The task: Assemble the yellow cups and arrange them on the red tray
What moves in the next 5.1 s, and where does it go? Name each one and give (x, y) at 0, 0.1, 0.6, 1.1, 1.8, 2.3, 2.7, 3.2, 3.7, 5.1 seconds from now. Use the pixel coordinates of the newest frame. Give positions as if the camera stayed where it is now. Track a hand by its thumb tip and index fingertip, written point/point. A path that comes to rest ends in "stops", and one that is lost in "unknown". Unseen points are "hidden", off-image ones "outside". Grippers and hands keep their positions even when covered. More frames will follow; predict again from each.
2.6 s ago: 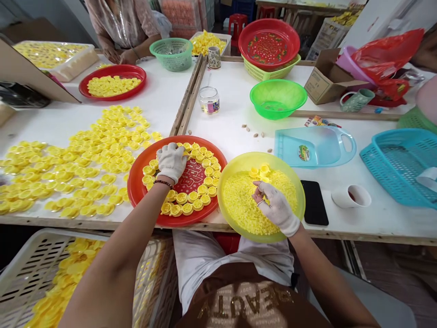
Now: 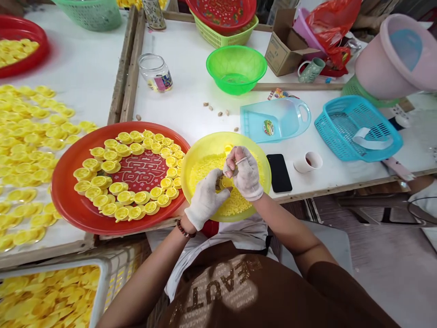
small yellow plastic cup: (225, 182) (226, 181) (225, 179) (224, 178) (180, 173) (151, 181) stops
small yellow plastic cup: hidden hidden hidden hidden hidden hidden (229, 158) (224, 179) (225, 182) (222, 177)
left hand: (227, 188)/(224, 178) (227, 188)/(224, 176) (226, 186)/(222, 173) (224, 185)/(223, 169) (184, 179)/(181, 167) (152, 183)/(157, 176) (226, 165)/(229, 160) (226, 185)/(223, 177) (228, 187)/(225, 179) (222, 183)/(222, 172)
right hand: (238, 146)/(234, 162) (243, 145)/(238, 160) (225, 174)/(224, 171) (230, 177)/(229, 174) (229, 181)/(226, 177) (226, 180)/(223, 178) (208, 202)/(213, 199) (240, 148)/(238, 162) (238, 148)/(238, 158) (227, 176)/(226, 173)

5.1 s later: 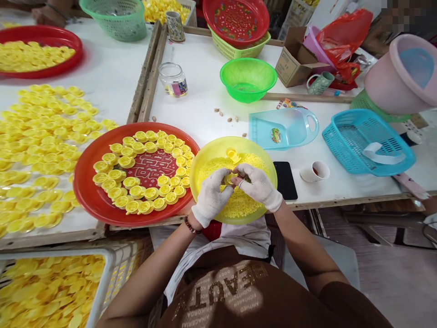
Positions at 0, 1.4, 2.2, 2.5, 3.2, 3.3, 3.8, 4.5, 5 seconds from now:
small yellow plastic cup: (230, 179) (170, 171) stops
small yellow plastic cup: hidden hidden (232, 180) (233, 181) (233, 178) (233, 178) (184, 158) (173, 162) (173, 162)
small yellow plastic cup: hidden hidden hidden hidden hidden hidden hidden (229, 156) (227, 166)
left hand: (230, 185)/(230, 174) (232, 159)/(237, 159) (230, 186)/(232, 173) (229, 186)/(233, 168) (231, 185)/(232, 168) (231, 184)/(231, 165) (188, 162)/(188, 152) (225, 155)/(230, 154) (228, 170)/(231, 161)
right hand: (235, 178)/(234, 175) (214, 201)/(222, 203) (252, 146)/(244, 162) (250, 148)/(244, 163) (242, 163)/(236, 170) (236, 168)/(231, 173) (239, 170)/(234, 175) (212, 200)/(218, 192) (252, 148)/(250, 160)

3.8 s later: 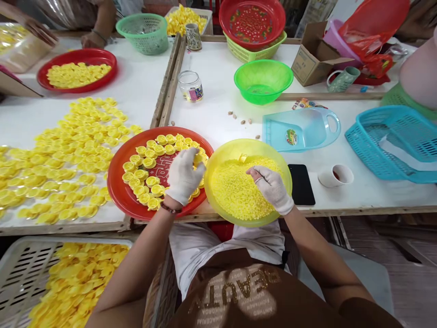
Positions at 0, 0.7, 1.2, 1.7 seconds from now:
small yellow plastic cup: (198, 159) (189, 162) stops
small yellow plastic cup: hidden (241, 157) (239, 167) (247, 180)
left hand: (202, 163)/(202, 153) (237, 157)/(242, 156) (240, 171)/(243, 163) (248, 185)/(246, 178)
right hand: (251, 172)/(246, 176) (224, 200)/(230, 192) (264, 150)/(262, 162) (266, 145)/(258, 162)

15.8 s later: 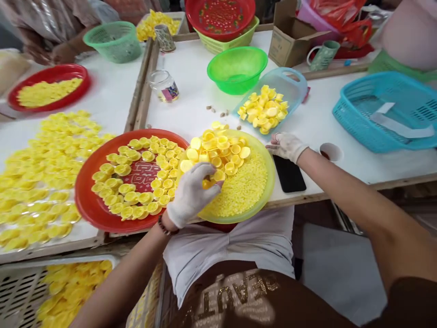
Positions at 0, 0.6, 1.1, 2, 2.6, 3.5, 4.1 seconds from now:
small yellow plastic cup: (207, 183) (212, 194) (223, 189) (220, 187) (140, 173) (142, 162) (146, 162)
left hand: (221, 181)/(218, 176) (217, 198)/(212, 190) (229, 193)/(223, 188) (226, 194)/(219, 186) (145, 174)/(141, 171) (150, 164)/(148, 162) (226, 171)/(229, 175)

